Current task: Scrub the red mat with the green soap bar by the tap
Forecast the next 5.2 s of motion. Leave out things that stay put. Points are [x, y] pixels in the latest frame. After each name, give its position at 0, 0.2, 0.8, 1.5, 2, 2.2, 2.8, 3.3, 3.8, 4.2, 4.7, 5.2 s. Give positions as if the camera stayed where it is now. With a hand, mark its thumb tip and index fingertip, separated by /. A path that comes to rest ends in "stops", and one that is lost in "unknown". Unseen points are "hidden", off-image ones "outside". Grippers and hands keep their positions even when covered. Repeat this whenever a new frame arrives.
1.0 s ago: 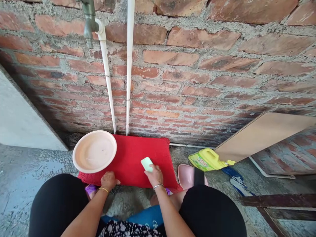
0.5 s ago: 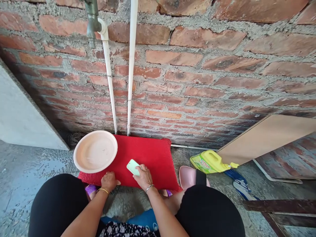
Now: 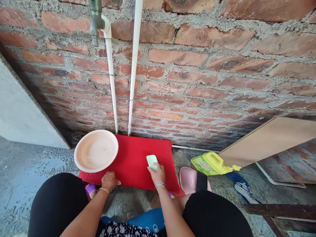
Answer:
light green soap bar: [153, 163] [140, 164] [143, 160] [150, 158] [127, 170] [145, 167] [139, 177] [127, 172] [145, 167] [129, 164] [137, 163] [167, 165]
right hand: [150, 168]/[153, 165] [141, 171]/[142, 165] [144, 166]/[145, 162] [148, 163]/[151, 160] [130, 176]/[130, 171] [144, 175]/[145, 171] [140, 185]/[140, 179] [129, 179]/[130, 174] [142, 172]/[146, 170] [128, 170]/[130, 166] [136, 170]/[138, 166] [162, 166]/[166, 167]

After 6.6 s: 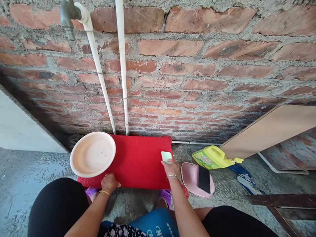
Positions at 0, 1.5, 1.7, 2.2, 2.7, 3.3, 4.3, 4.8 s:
light green soap bar: [167, 158] [150, 163] [179, 169] [184, 179] [184, 179] [161, 157] [135, 147] [123, 142]
left hand: [118, 186]/[113, 179] [117, 186]/[114, 179] [123, 189]/[123, 182] [134, 200]/[136, 191] [127, 182]/[126, 175] [124, 172]/[121, 163] [129, 166]/[126, 157] [128, 166]/[126, 158]
right hand: [161, 161]/[165, 161] [152, 168]/[155, 165] [172, 172]/[176, 172] [177, 182]/[180, 181] [178, 183]/[181, 182] [160, 164]/[161, 160] unknown

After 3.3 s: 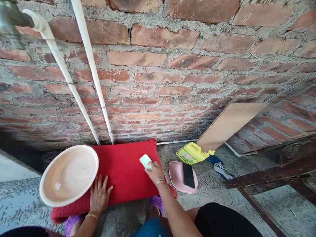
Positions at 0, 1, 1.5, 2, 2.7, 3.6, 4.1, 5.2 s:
light green soap bar: [146, 162] [120, 156] [107, 153] [146, 144] [154, 143] [153, 152] [141, 160] [110, 185]
left hand: [109, 187]/[106, 176] [115, 178]/[112, 169] [115, 178]/[111, 170] [115, 178]/[112, 169] [114, 178]/[112, 169] [114, 178]/[111, 169] [113, 178]/[111, 169] [77, 210]/[75, 207]

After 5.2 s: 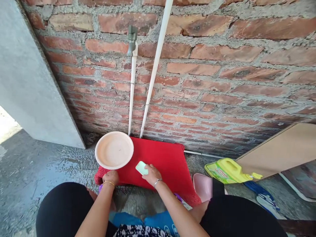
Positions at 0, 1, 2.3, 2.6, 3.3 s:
light green soap bar: [142, 169] [145, 159] [138, 151] [149, 149] [169, 162]
right hand: [145, 177]/[144, 169] [146, 166]/[146, 159] [144, 155]/[139, 149] [152, 153]/[148, 147] [168, 167]/[170, 162]

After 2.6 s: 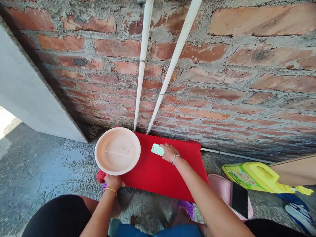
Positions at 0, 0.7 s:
light green soap bar: [159, 150] [185, 169]
right hand: [163, 156]/[157, 147] [184, 175]/[186, 167]

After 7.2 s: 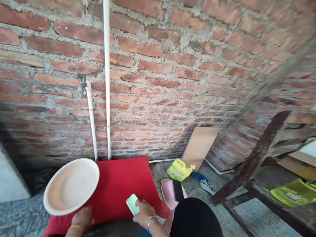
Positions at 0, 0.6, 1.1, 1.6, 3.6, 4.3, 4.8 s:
light green soap bar: [134, 205] [139, 202] [121, 167] [128, 160] [150, 165] [144, 172] [129, 200]
left hand: [91, 217]/[93, 207] [111, 191]/[111, 181] [111, 188]/[110, 178] [111, 189]/[110, 179] [111, 187]/[110, 178] [101, 211]/[106, 198] unknown
right hand: [138, 220]/[135, 206] [143, 215]/[140, 205] [120, 174]/[121, 170] [128, 164]/[130, 161] [146, 167]/[148, 165] [144, 176]/[145, 173] [129, 212]/[128, 199]

